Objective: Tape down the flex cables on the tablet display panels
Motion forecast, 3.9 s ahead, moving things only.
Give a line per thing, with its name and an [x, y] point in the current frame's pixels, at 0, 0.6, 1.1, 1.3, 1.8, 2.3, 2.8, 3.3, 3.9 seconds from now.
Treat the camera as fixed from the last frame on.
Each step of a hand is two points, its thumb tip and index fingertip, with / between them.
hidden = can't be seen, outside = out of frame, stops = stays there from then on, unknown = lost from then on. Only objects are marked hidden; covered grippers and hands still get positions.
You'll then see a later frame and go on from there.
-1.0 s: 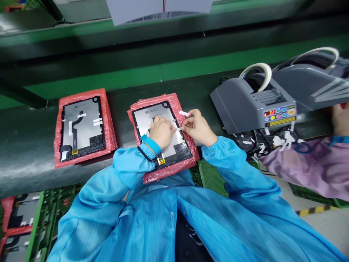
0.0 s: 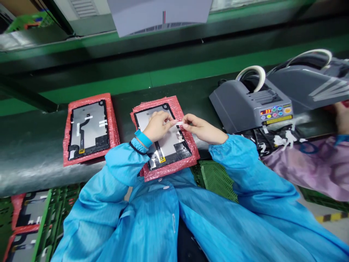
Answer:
tablet display panel on red bubble wrap: [162, 138] [162, 138] [162, 138] [162, 138] [162, 136] [164, 134] [157, 136] [93, 129] [86, 127]
small white tape strip: [179, 123] [175, 124] [176, 126] [176, 127] [100, 119] stops
left hand: [174, 120]/[172, 123] [171, 122]/[169, 127] [172, 124]/[169, 128] [172, 126]/[169, 129] [139, 131]/[136, 136] [138, 138]/[139, 144] [128, 136]/[130, 141] [66, 134]/[67, 133] [67, 131]/[61, 123]
right hand: [180, 126]/[182, 126] [178, 123]/[180, 125] [177, 125]/[180, 127] [177, 126]/[183, 123] [179, 122]/[183, 124] [170, 122]/[175, 120] [167, 124]/[162, 115] unknown

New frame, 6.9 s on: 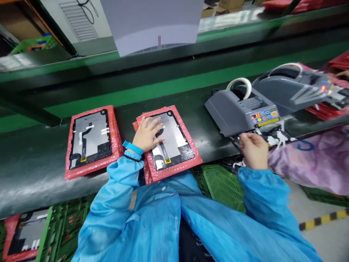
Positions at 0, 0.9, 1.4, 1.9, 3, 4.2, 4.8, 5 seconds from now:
small white tape strip: hidden [259, 130] [242, 132] [187, 131] [181, 134] stops
small white tape strip: hidden [297, 124] [288, 121] [206, 115] [187, 119] [180, 128] [178, 130] [178, 130]
left hand: [164, 139]/[162, 127] [174, 134]/[172, 128] [199, 135]/[196, 131] [185, 131]/[182, 136] [177, 133]/[175, 138] [175, 127]/[174, 131] stops
right hand: [246, 132]/[245, 138] [267, 126]/[270, 132] [247, 132]/[266, 130] [194, 130]/[204, 122] [183, 133]/[188, 124] [185, 129]/[183, 130] [180, 130]/[182, 131] [181, 130]/[182, 131]

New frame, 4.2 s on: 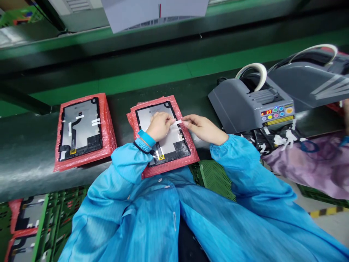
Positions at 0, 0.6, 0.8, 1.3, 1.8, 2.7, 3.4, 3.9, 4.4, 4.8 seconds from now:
tablet display panel on red bubble wrap: [162, 134] [162, 134] [162, 134] [162, 134] [162, 135] [104, 126] [82, 130] [79, 128] stops
small white tape strip: [178, 122] [175, 123] [176, 124] [177, 126] [94, 119] stops
small white tape strip: hidden hidden hidden hidden hidden hidden hidden [257, 132] [167, 116] [159, 118]
left hand: [172, 120]/[171, 125] [172, 122]/[169, 125] [172, 122]/[169, 125] [172, 125]/[169, 124] [142, 133]/[139, 134] [71, 131]/[74, 131] [49, 130]/[52, 132] [149, 126]/[148, 124] [159, 133]/[161, 122] [159, 135]/[161, 123]
right hand: [182, 124]/[181, 124] [178, 124]/[180, 125] [178, 124]/[180, 126] [173, 125]/[185, 124] [179, 124]/[184, 125] [118, 112]/[121, 112] [150, 137]/[156, 135] [267, 128]/[267, 133] [171, 115]/[172, 119] [163, 115]/[163, 118]

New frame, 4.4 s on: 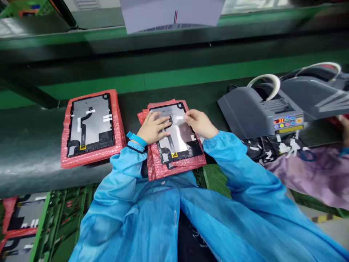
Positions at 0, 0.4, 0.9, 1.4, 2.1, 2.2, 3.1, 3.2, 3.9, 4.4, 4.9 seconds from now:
small white tape strip: [181, 118] [170, 120] stops
small white tape strip: hidden hidden hidden hidden [281, 135] [285, 134] [270, 138] [253, 137] [199, 125] [191, 127] [190, 128]
small white tape strip: hidden hidden hidden hidden hidden hidden [308, 133] [285, 128] [210, 112] [198, 114] [196, 115]
left hand: [170, 134]/[171, 124] [170, 136]/[172, 124] [170, 137]/[171, 124] [169, 134]/[171, 124] [174, 124]/[173, 119] [175, 124]/[174, 120] [208, 130]/[204, 129] [215, 133]/[210, 130] [196, 125]/[191, 130] [187, 127]/[184, 130] [187, 128]/[184, 132]
right hand: [184, 117]/[185, 121] [174, 117]/[173, 120] [170, 118]/[172, 119] [197, 118]/[199, 117] [286, 130]/[277, 140] [290, 132]/[283, 141] [268, 139]/[297, 139] [254, 139]/[277, 135] [200, 125]/[211, 117] [192, 127]/[200, 118] [190, 129]/[197, 119]

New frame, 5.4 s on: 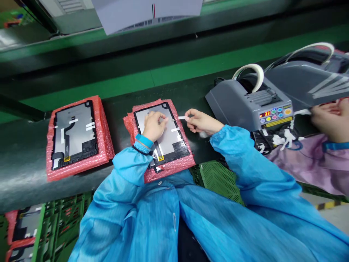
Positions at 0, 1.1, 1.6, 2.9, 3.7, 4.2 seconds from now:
tablet display panel on red bubble wrap: [161, 135] [161, 135] [161, 135] [163, 134] [68, 129] [81, 136]
small white tape strip: [183, 118] [175, 125] [175, 126] [83, 128] stops
left hand: [167, 120]/[166, 121] [170, 124]/[169, 128] [170, 125]/[167, 125] [136, 137]/[138, 140] [58, 181]/[35, 143] [54, 160]/[47, 144]
right hand: [179, 119]/[186, 118] [176, 123]/[177, 125] [176, 124]/[179, 126] [173, 119]/[175, 122] [91, 102]/[94, 101] [96, 118]/[97, 119]

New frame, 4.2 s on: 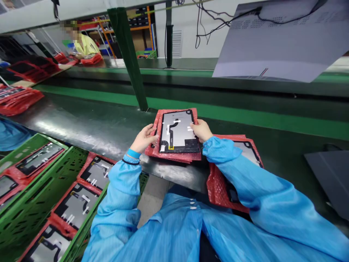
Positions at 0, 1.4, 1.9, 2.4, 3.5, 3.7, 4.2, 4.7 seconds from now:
tablet display panel on red bubble wrap: [178, 131] [171, 129] stops
small white tape strip: hidden outside [265, 159] [236, 154] [238, 154] [238, 154] [236, 152] [237, 151]
left hand: [157, 138]/[154, 126] [223, 161]/[217, 153] [235, 171]/[236, 159] [235, 174]/[235, 160] [236, 172]/[236, 160] [236, 160]/[234, 151] [233, 152]/[229, 154] [236, 146]/[232, 148]
right hand: [189, 124]/[188, 125] outside [267, 161]/[268, 166] [241, 153]/[236, 156] [293, 179]/[289, 185] [264, 162]/[255, 159] [239, 156]/[236, 153] [234, 157]/[236, 149]

